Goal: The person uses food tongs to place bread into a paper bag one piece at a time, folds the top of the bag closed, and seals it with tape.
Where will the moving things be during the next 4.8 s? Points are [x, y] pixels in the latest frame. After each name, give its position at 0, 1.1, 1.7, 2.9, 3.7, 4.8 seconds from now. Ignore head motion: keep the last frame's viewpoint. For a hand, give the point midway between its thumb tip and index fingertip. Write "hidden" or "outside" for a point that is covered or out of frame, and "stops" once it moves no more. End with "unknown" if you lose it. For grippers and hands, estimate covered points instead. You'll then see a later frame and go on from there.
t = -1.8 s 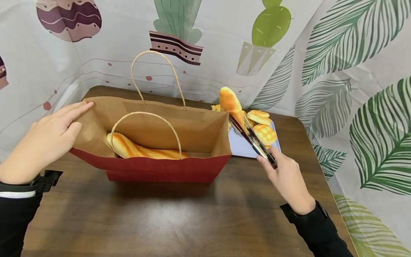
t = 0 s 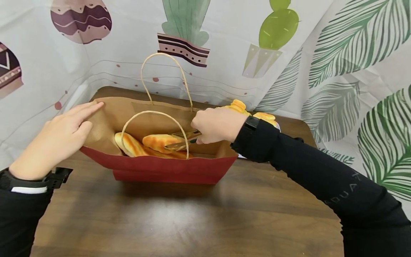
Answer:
metal food tongs: [187, 140] [196, 133] [242, 123] [292, 152] [287, 149] [296, 149]
right hand: [196, 139] [211, 134] [255, 133] [297, 165] [296, 164] [305, 165]

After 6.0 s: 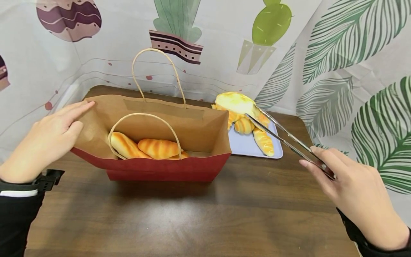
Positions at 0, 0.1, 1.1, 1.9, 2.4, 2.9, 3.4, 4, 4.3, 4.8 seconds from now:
metal food tongs: [292, 143] [290, 143] [227, 131] [227, 126] [253, 120] [282, 115] [279, 127] [270, 130] [270, 129] [274, 128]
round bun with pale flat base: [235, 104] [232, 103] [190, 131] [193, 147] stops
right hand: [303, 160] [301, 160] [250, 141] [245, 133] [269, 132] [293, 128] [286, 138] [276, 140] [276, 140] [280, 141]

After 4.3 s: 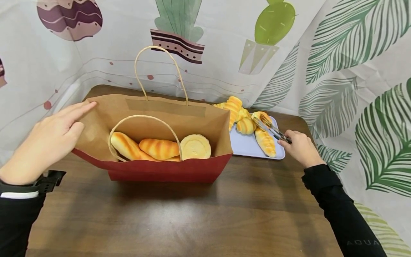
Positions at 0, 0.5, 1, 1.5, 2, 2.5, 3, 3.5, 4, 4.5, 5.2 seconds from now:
metal food tongs: [272, 130] [276, 129] [282, 130] [286, 134] [294, 135] [298, 139] [246, 134] [184, 138] [153, 144] [147, 144] [188, 118]
thick pale-sided bread: [261, 120] [262, 120] [264, 120] [260, 121] [255, 114] [239, 102] [188, 120] [153, 148] [137, 152] [123, 155] [123, 155]
right hand: [278, 141] [283, 142] [288, 144] [293, 150] [301, 153] [310, 161] [265, 156] [206, 142] [174, 140] [162, 144] [208, 124]

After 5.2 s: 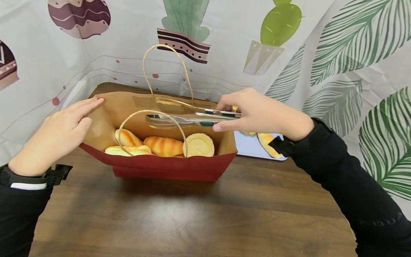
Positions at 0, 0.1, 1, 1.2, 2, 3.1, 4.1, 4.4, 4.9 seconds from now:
metal food tongs: [194, 116] [204, 115] [261, 118] [261, 124] [253, 133] [263, 137] [303, 141] [304, 140] [262, 131]
ridged spiral bread roll: [237, 109] [237, 109] [237, 109] [237, 109] [237, 109] [241, 121] [258, 106] [252, 103] [207, 113]
right hand: [213, 123] [222, 124] [266, 129] [264, 133] [252, 140] [264, 145] [304, 156] [307, 156] [275, 152]

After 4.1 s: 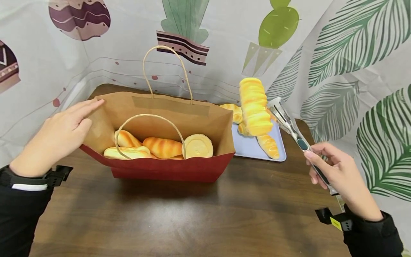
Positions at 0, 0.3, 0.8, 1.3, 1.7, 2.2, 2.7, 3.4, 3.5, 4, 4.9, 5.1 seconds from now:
metal food tongs: [301, 141] [301, 141] [260, 131] [208, 126] [185, 126] [179, 129] [189, 123] [233, 122] [239, 121] [269, 124] [279, 151] [278, 154]
ridged spiral bread roll: [255, 107] [249, 104] [205, 113] [165, 126] [156, 132] [154, 136] stops
right hand: [302, 157] [304, 157] [272, 153] [230, 139] [206, 129] [196, 129] [207, 126] [250, 130] [255, 130] [277, 139] [284, 164] [283, 166]

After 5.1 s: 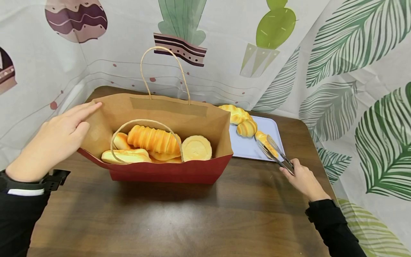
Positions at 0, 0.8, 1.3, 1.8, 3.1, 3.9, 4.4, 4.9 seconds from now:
metal food tongs: [277, 155] [285, 150] [287, 149] [287, 145] [250, 134] [212, 140] [209, 139] [231, 128]
yellow striped oval bread: [266, 144] [274, 140] [274, 140] [271, 134] [216, 114] [182, 139] [173, 157] [173, 157]
right hand: [282, 166] [289, 161] [290, 161] [291, 159] [262, 151] [232, 150] [230, 148] [246, 140]

